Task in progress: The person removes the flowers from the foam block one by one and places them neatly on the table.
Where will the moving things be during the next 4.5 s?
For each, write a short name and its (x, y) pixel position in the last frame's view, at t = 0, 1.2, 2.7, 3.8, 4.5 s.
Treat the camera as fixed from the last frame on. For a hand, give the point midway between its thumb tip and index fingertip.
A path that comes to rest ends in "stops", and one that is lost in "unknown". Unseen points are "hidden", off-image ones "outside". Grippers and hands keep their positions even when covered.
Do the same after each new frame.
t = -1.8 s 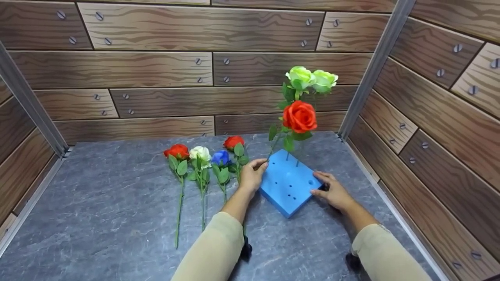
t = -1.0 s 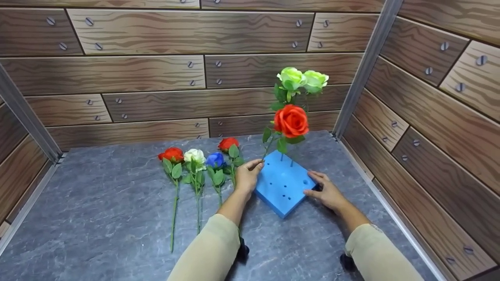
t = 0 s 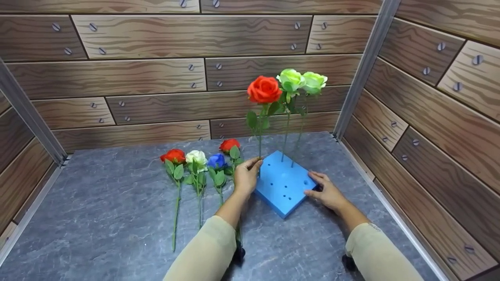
red artificial rose: (262, 116) (254, 111) (237, 134) (215, 143) (190, 150)
left hand: (269, 162) (262, 169) (246, 187) (225, 194) (203, 199)

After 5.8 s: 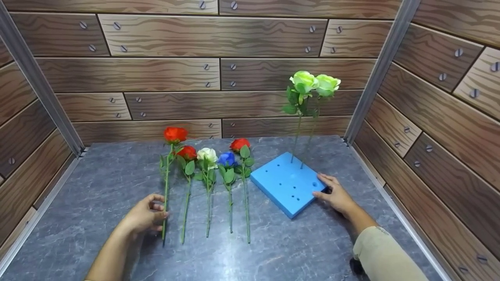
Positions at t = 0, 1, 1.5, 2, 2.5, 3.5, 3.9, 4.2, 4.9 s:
red artificial rose: (168, 168) (156, 181) stops
left hand: (177, 210) (165, 214) (166, 215) (165, 217) (164, 218) (172, 207) (183, 204) (189, 196) (217, 189)

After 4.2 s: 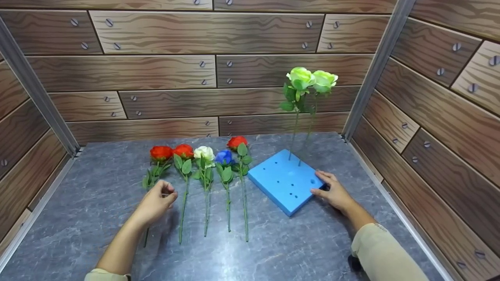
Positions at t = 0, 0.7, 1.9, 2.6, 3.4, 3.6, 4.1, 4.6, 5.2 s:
left hand: (186, 196) (214, 188) (274, 183) (291, 172) (291, 161) (293, 161) (294, 159) (297, 157) (298, 157)

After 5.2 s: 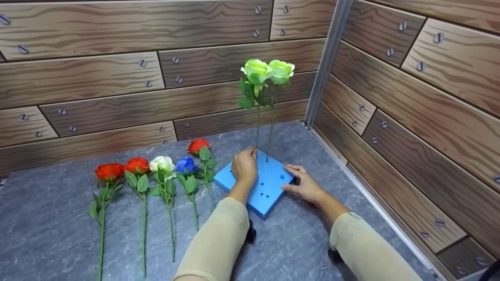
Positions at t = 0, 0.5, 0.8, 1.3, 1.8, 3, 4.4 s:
light green artificial rose: (259, 105) (259, 105) (258, 106) (258, 106) (260, 106) (260, 108) (238, 101)

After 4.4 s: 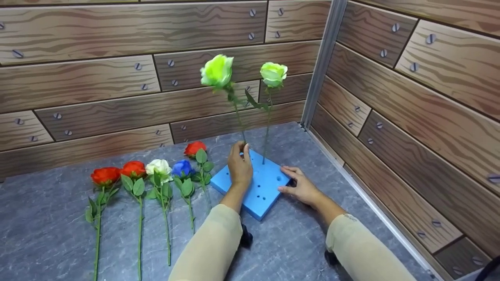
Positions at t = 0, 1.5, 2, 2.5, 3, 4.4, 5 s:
light green artificial rose: (234, 103) (212, 99) (210, 104) (203, 106) (194, 116) (177, 141) (159, 150)
left hand: (255, 148) (245, 160) (239, 167) (229, 171) (220, 182) (198, 206) (180, 216)

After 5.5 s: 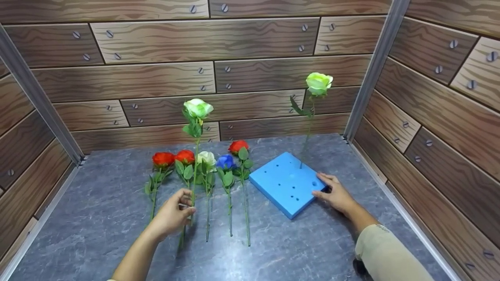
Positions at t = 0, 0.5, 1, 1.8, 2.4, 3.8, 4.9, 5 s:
light green artificial rose: (197, 147) (179, 156) (163, 165) (137, 178) (138, 185) (143, 182) stops
left hand: (205, 205) (187, 211) (170, 216) (145, 222) (142, 224) (147, 211) (183, 185) (188, 183)

